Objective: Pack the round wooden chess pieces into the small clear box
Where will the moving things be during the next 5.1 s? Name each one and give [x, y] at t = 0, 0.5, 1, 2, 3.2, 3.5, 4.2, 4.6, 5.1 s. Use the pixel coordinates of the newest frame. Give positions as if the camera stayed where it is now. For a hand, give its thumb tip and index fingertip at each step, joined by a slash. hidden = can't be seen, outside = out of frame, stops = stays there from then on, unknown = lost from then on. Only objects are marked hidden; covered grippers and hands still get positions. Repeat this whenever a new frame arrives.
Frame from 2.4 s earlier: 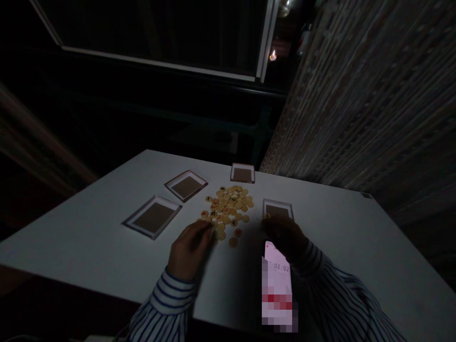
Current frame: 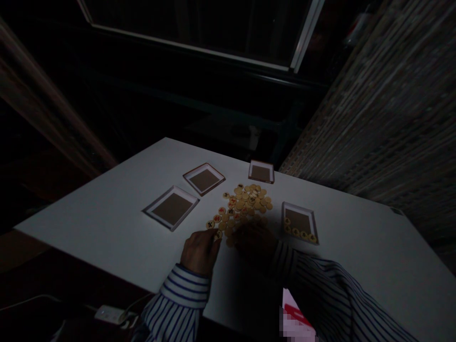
round wooden chess piece: [219, 234] [218, 233] [223, 230] [254, 224] [290, 210] [294, 208] hidden hidden hidden
round wooden chess piece: hidden hidden [242, 230] [273, 220] [295, 207] [298, 207] hidden hidden hidden
left hand: [218, 240]/[217, 231] [219, 240]/[216, 229] [226, 238]/[222, 226] [254, 231]/[251, 219] [288, 216]/[288, 206] [293, 215]/[292, 206] [287, 213]/[288, 211] stops
right hand: [237, 244]/[233, 237] [241, 243]/[237, 235] [246, 242]/[241, 231] [277, 233]/[272, 220] [298, 212]/[293, 209] [302, 210]/[297, 208] [298, 213]/[293, 213] [296, 213]/[290, 215] [298, 212]/[292, 211]

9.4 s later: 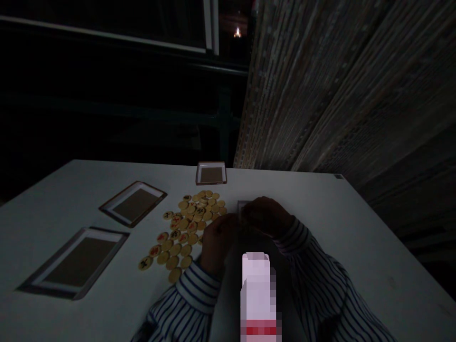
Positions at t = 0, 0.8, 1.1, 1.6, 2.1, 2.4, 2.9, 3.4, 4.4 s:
left hand: [235, 220]/[238, 217] [241, 227]/[244, 221] stops
right hand: [244, 218]/[245, 216] [252, 221]/[253, 220] [253, 221]/[255, 220] [253, 219]/[255, 219] [254, 221]/[255, 220] stops

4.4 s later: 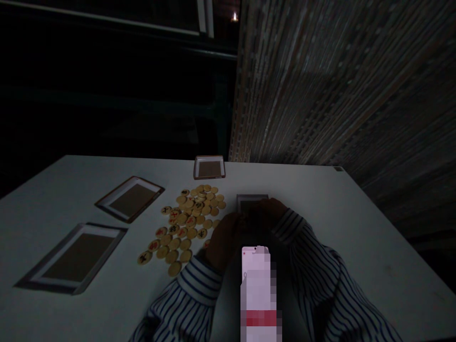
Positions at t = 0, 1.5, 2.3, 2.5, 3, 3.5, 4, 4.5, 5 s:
left hand: [242, 223]/[244, 215] [241, 222]/[245, 215] [241, 224]/[244, 215] [243, 225]/[244, 216] [247, 235]/[250, 218] [246, 231]/[252, 219] [246, 231]/[250, 219] [238, 230]/[242, 219] [182, 242]/[184, 228]
right hand: [254, 217]/[255, 216] [245, 220]/[244, 216] [258, 211]/[254, 207] [266, 210]/[259, 202] [272, 229]/[268, 210] [269, 227]/[264, 212] [269, 228]/[265, 214] [273, 225]/[272, 211] [273, 224]/[270, 218]

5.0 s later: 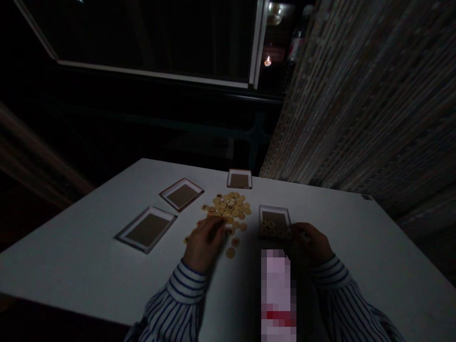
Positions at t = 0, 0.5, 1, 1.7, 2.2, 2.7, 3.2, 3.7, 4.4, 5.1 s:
left hand: [223, 228]/[224, 219] [197, 221]/[197, 217] [192, 222]/[193, 216] [194, 223]/[195, 217] [195, 223]/[196, 217] [205, 226]/[205, 218] [207, 226]/[207, 218] [208, 227]/[208, 218] [203, 224]/[200, 215] [213, 226]/[211, 214]
right hand: [295, 232]/[292, 227] [255, 225]/[252, 220] [221, 220]/[219, 216] [216, 223]/[215, 218] [216, 218]/[214, 215] unknown

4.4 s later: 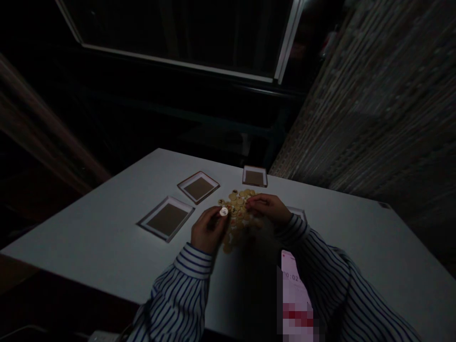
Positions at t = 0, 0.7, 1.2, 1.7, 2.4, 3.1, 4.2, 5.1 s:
round wooden chess piece: [224, 211] [235, 213] [254, 216] [267, 218] [284, 220] hidden hidden hidden
left hand: [225, 218]/[222, 208] [236, 221]/[234, 209] [254, 222]/[253, 211] [267, 224]/[268, 214] [284, 224]/[284, 215] [294, 219]/[295, 215] [292, 219]/[293, 216] [294, 222]/[295, 219]
right hand: [249, 204]/[248, 203] [272, 202]/[269, 200] [286, 205]/[281, 203] [289, 208]/[284, 206] [305, 202]/[298, 200] [311, 203]/[305, 201] [302, 215]/[298, 215] [299, 218]/[295, 218]

